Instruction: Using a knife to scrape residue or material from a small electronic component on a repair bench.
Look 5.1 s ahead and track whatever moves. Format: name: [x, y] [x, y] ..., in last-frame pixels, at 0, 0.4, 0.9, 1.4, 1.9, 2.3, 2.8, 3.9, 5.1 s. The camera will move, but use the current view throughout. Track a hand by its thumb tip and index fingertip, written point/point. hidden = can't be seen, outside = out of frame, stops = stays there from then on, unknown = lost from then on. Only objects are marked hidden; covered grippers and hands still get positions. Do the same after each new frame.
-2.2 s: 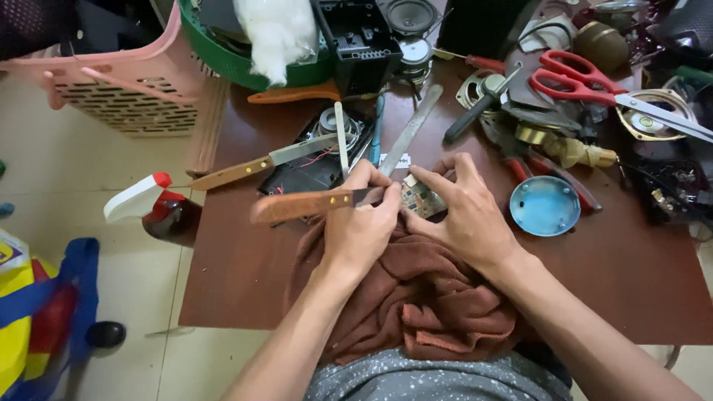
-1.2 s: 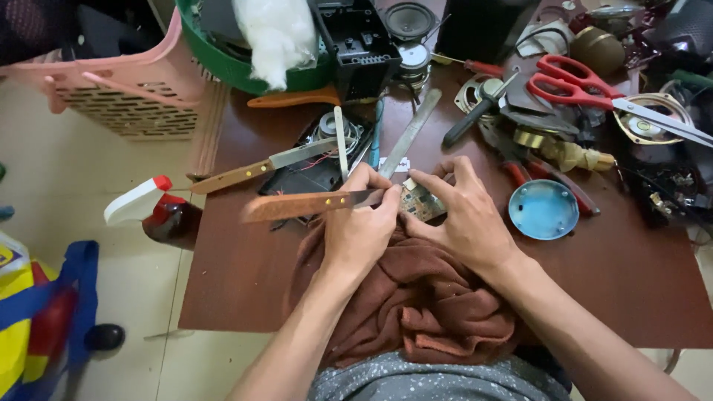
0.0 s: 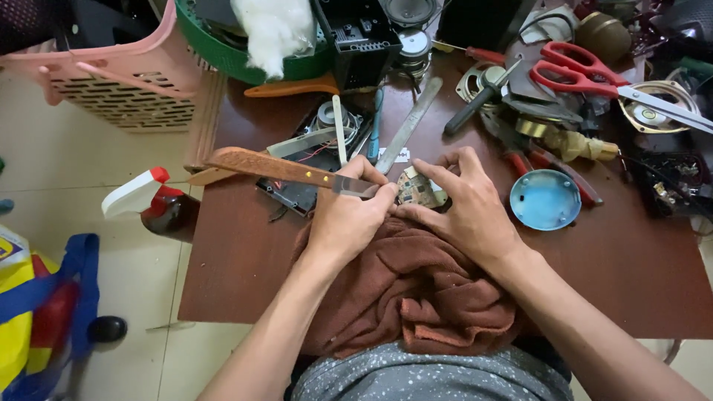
wooden-handled knife: [309, 175] [315, 173] [304, 169] [309, 162] [312, 155] [345, 140] [320, 153] [316, 176] [310, 159]

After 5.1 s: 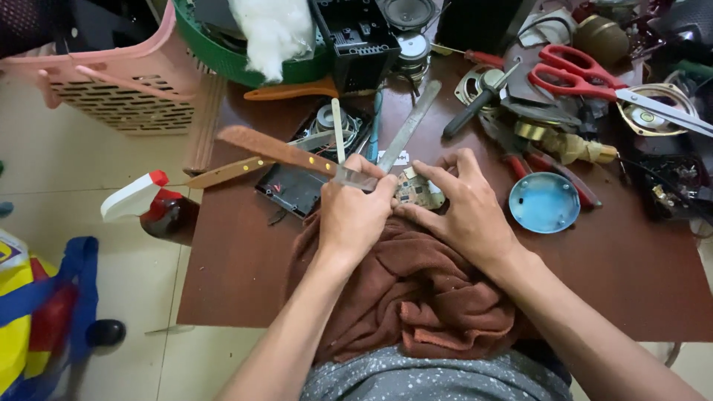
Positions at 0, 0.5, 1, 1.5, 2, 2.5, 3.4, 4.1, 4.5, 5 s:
wooden-handled knife: [311, 160] [310, 159] [318, 179] [314, 183] [310, 174] [308, 170] [315, 166] [305, 162] [326, 166] [321, 172]
left hand: [391, 179]/[385, 180] [390, 181]/[388, 181] [396, 191]/[391, 189] [406, 198]/[393, 193] [401, 192]/[392, 192] [397, 191]/[388, 192] [399, 177]/[393, 185] [405, 192]/[394, 188] [404, 186]/[400, 185] [404, 186]/[400, 184]
right hand: [403, 209]/[416, 162] [404, 211]/[414, 163] [409, 211]/[411, 163] [418, 211]/[411, 149] [407, 204]/[410, 151] [406, 206]/[410, 157] [401, 206]/[409, 161] [404, 208]/[412, 161] stops

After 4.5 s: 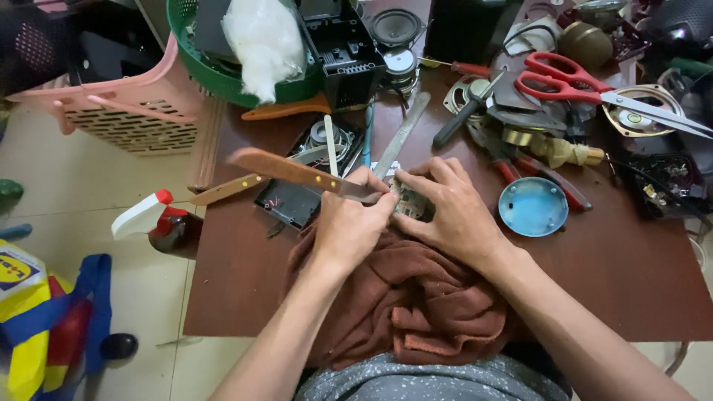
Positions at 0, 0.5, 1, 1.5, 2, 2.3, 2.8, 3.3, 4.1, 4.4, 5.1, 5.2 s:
wooden-handled knife: [317, 179] [313, 185] [312, 191] [322, 207] [329, 210] [378, 252] [386, 253] [375, 243] [349, 240] [316, 166] [313, 163] [325, 165]
left hand: [393, 195]/[390, 194] [393, 195]/[390, 194] [388, 196]/[387, 193] [391, 196]/[386, 197] [392, 198]/[391, 199] [404, 200]/[401, 202] [407, 203]/[405, 204] [403, 201]/[401, 201] [400, 202]/[395, 202] [391, 193]/[393, 193] stops

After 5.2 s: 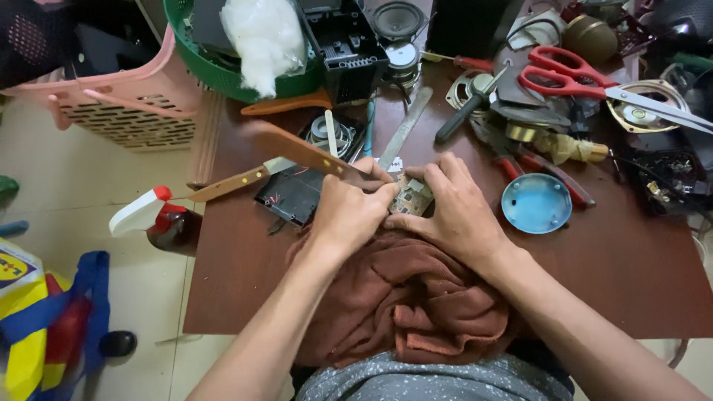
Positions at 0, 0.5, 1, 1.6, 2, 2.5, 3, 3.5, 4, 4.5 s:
wooden-handled knife: [325, 163] [308, 157] [302, 150] [303, 148] [301, 141] [307, 149] [318, 154] [319, 151] [298, 152] [290, 157]
left hand: [392, 189]/[392, 186] [391, 192]/[391, 190] [390, 192]/[388, 191] [395, 191]/[390, 189] [391, 190]/[388, 191] [394, 189]/[390, 188] [397, 187]/[390, 189] [396, 189]/[391, 190] [395, 184]/[385, 186] [391, 181]/[378, 181]
right hand: [389, 224]/[411, 171] [390, 226]/[409, 172] [389, 227]/[408, 172] [391, 224]/[406, 172] [394, 224]/[404, 172] [395, 224]/[402, 174] [396, 221]/[403, 174] [397, 221]/[405, 173] [395, 221]/[404, 170] [413, 220]/[402, 155]

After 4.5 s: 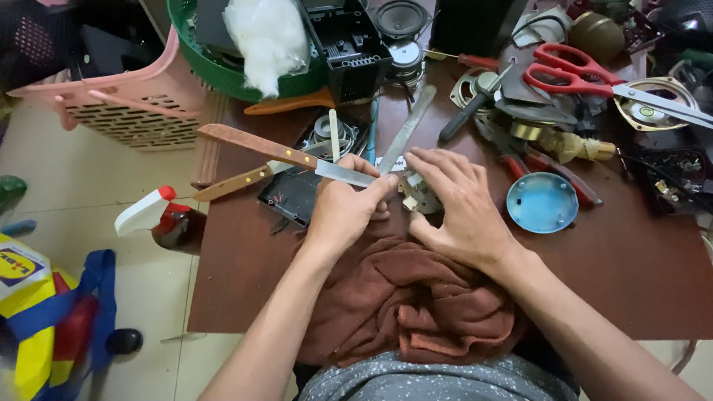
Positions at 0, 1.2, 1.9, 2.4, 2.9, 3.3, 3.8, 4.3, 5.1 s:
wooden-handled knife: [292, 156] [349, 243] [312, 181] [317, 177] [326, 199] [335, 208] [343, 218] [319, 184] [323, 188]
left hand: [393, 180]/[381, 179] [410, 202]/[406, 197] [404, 195]/[397, 190] [395, 192]/[390, 192] [397, 189]/[394, 190] [397, 192]/[397, 193] [400, 191]/[396, 195] [396, 188]/[393, 190] [393, 183]/[390, 182]
right hand: [415, 219]/[404, 154] [407, 204]/[424, 161] [420, 209]/[410, 166] stops

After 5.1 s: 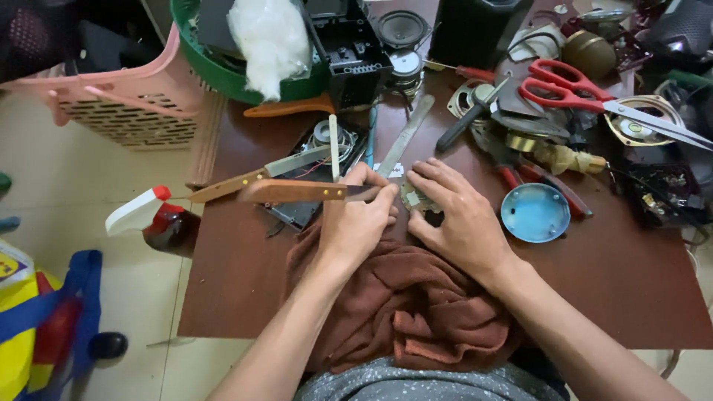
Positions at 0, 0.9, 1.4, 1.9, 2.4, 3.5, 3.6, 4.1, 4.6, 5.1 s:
wooden-handled knife: [325, 192] [318, 193] [318, 180] [323, 185] [318, 180] [318, 177] [320, 174] [321, 176] [325, 176] [330, 182]

